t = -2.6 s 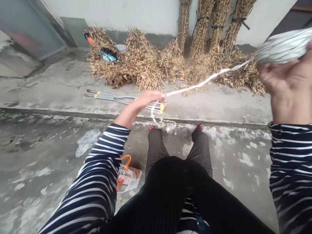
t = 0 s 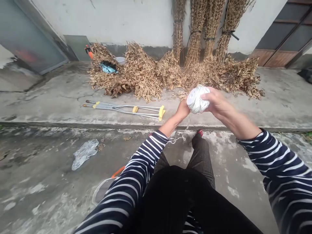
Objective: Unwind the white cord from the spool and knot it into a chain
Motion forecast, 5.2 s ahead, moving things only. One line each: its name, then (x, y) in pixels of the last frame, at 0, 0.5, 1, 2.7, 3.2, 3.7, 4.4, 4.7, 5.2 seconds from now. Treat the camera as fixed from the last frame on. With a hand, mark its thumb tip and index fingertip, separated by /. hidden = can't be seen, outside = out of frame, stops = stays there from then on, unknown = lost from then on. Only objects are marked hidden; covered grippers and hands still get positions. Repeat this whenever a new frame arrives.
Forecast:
spool of white cord: (198, 99) (198, 100) (202, 104) hidden (191, 134) (194, 139) (193, 118) (197, 110) (190, 129)
white cord knotted into a chain: (181, 135) (170, 140) (173, 140) (173, 137) (173, 143) (172, 143) (177, 142) (189, 132) (170, 133)
left hand: (196, 103)/(197, 102) (178, 123)/(180, 123) (184, 122)/(184, 126) (185, 116)/(181, 120) (184, 125)/(187, 121) (182, 126)/(180, 129) (189, 130)/(189, 132) (186, 142)/(188, 143) (179, 111)/(181, 114)
right hand: (199, 97)/(200, 92) (200, 98)/(203, 95) (197, 111)/(202, 98) unknown

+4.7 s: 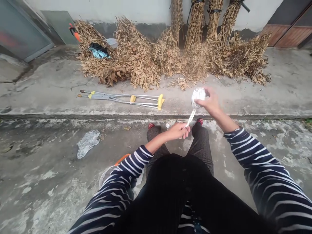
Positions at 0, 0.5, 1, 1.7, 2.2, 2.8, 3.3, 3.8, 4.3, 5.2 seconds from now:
spool of white cord: (198, 98) (190, 118) (198, 98) (195, 62) (220, 14) (191, 104) (182, 117) (180, 123) (184, 124) (183, 124)
white cord knotted into a chain: (189, 122) (169, 123) (174, 126) (172, 117) (180, 112) (170, 126) (170, 124) (168, 126) (170, 123) (181, 111)
left hand: (186, 131)/(188, 133) (179, 99)/(182, 102) (186, 112)/(185, 114) (184, 91)/(185, 95) (187, 97)/(191, 98) (180, 117)/(181, 121) (177, 107)/(174, 108) (177, 105)/(177, 108) (173, 113)/(170, 117) (187, 97)/(182, 102)
right hand: (195, 101)/(200, 90) (191, 124)/(187, 110) (200, 103)/(202, 89) (195, 67)/(202, 41) (210, 37)/outside (190, 110)/(192, 97) (183, 122)/(184, 109) (185, 126)/(180, 110) (185, 125)/(183, 114) (186, 129)/(184, 116)

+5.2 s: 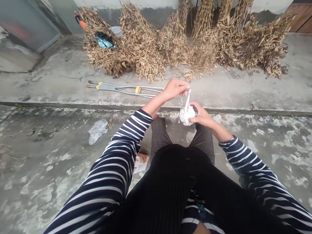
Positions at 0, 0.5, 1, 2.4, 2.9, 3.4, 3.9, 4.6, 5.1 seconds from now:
spool of white cord: (187, 115) (190, 113) (199, 100) hidden (215, 69) (208, 80) (205, 88) (204, 90) (205, 93)
white cord knotted into a chain: (185, 101) (183, 108) (182, 118) (173, 114) (187, 133) (185, 132) stops
left hand: (192, 87)/(186, 93) (190, 93)/(187, 99) (191, 107)/(189, 111) (164, 83)/(159, 82) (208, 85)/(210, 70) (198, 90)/(204, 86) (196, 96)/(198, 96) (190, 110)/(189, 114) (192, 108)/(191, 109)
right hand: (189, 120)/(188, 107) (192, 119)/(191, 104) (202, 100)/(198, 89) unknown

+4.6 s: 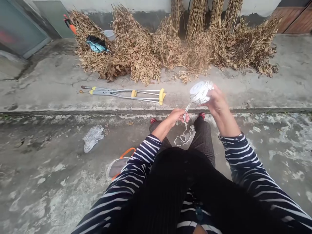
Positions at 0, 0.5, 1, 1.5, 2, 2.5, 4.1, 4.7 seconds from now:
spool of white cord: (201, 93) (202, 96) (216, 86) (204, 92) (202, 93) (203, 93) (209, 83) (205, 83)
left hand: (188, 112)/(187, 116) (189, 110)/(189, 111) (186, 124)/(191, 127) (188, 112)/(186, 103) (198, 98)/(197, 103) (195, 102)/(194, 107) (192, 113)/(191, 115) (193, 112)/(193, 107)
right hand: (204, 94)/(202, 86) (203, 94)/(204, 79) (216, 87)/(218, 77) (205, 94)/(206, 80) (204, 94)/(202, 83) (207, 94)/(203, 85) (203, 87)/(209, 74) (198, 91)/(206, 70)

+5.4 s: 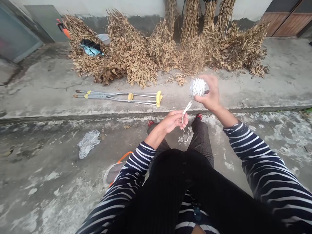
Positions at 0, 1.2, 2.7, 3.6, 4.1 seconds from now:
spool of white cord: (198, 88) (183, 120) (195, 128) (194, 123) (190, 127)
white cord knotted into a chain: (184, 135) (175, 126) (171, 132) (179, 131) (176, 129)
left hand: (187, 115)/(186, 118) (182, 101)/(177, 106) (180, 118)/(179, 119) (187, 113)/(190, 110) (182, 113)/(182, 115)
right hand: (192, 96)/(197, 78) (187, 127)/(180, 107) (199, 127)/(186, 116) (200, 122)/(188, 111) (196, 129)/(184, 113)

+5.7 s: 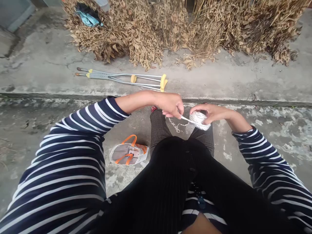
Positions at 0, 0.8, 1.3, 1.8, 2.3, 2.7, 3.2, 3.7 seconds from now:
spool of white cord: (199, 120) (203, 118) (205, 117) (205, 117) (205, 118) (204, 115) (199, 114) (192, 111)
white cord knotted into a chain: (176, 124) (182, 123) (181, 120) (182, 121) (184, 122) (184, 120) (184, 119) (181, 120)
left hand: (179, 121)/(176, 121) (186, 124)/(184, 126) (190, 109)/(186, 112) (190, 111)/(191, 113) (193, 116)/(194, 119) (193, 111)/(193, 113) (192, 104)/(191, 108) (185, 100)/(184, 103)

